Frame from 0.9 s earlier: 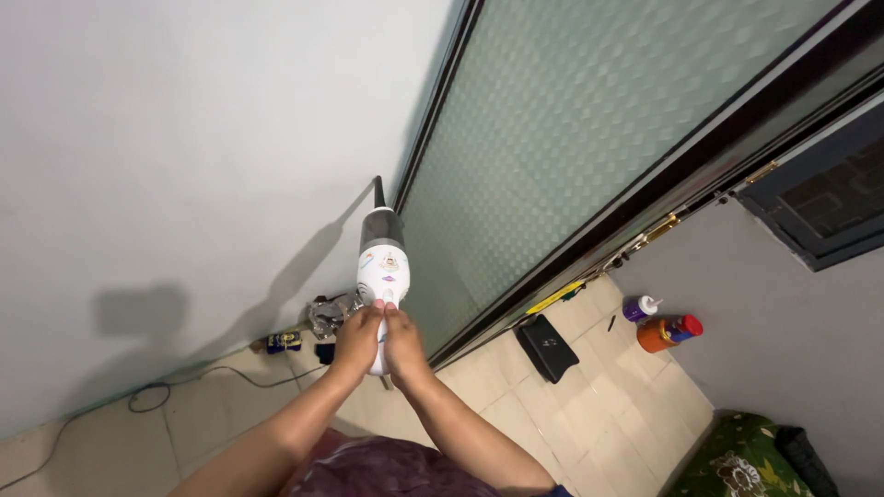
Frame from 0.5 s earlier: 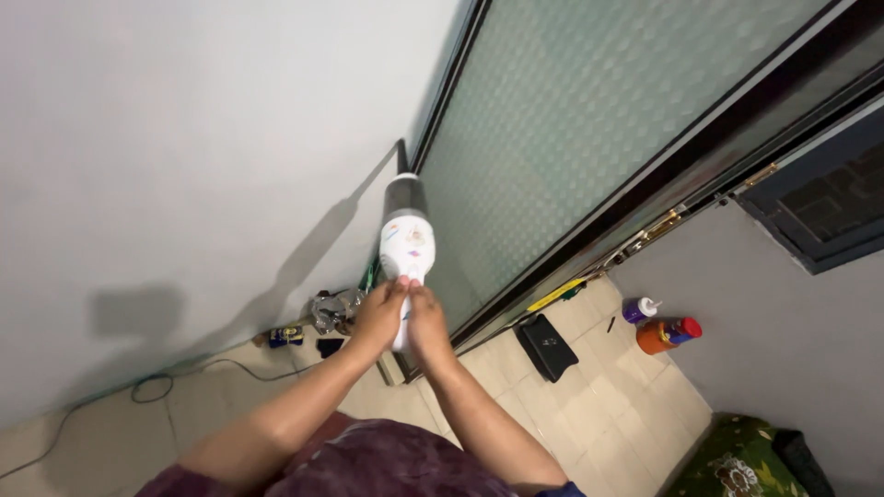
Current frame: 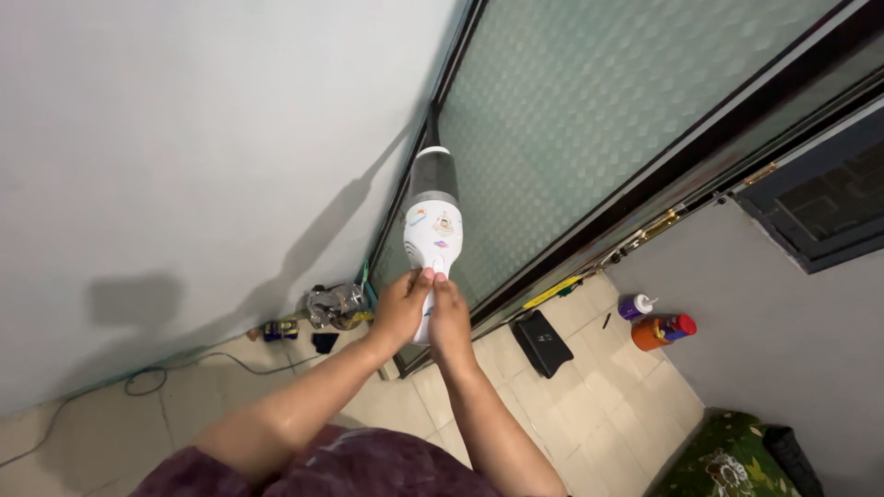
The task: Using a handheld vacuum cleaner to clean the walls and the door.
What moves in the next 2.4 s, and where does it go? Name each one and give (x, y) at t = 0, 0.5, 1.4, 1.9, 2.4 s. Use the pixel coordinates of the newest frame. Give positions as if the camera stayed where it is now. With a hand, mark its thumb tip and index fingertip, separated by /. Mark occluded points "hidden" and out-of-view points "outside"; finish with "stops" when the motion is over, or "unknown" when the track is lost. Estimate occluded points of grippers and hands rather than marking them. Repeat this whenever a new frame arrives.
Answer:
white handheld vacuum cleaner: (432, 228) (412, 260) (427, 229) (414, 253) (393, 266)
left hand: (428, 271)/(433, 279) (410, 299)/(419, 305) (424, 279)/(432, 285) (412, 294)/(419, 301) (394, 298)/(399, 306)
right hand: (441, 277)/(423, 283) (422, 304)/(406, 312) (438, 284)/(420, 291) (422, 298)/(408, 308) (402, 299)/(391, 309)

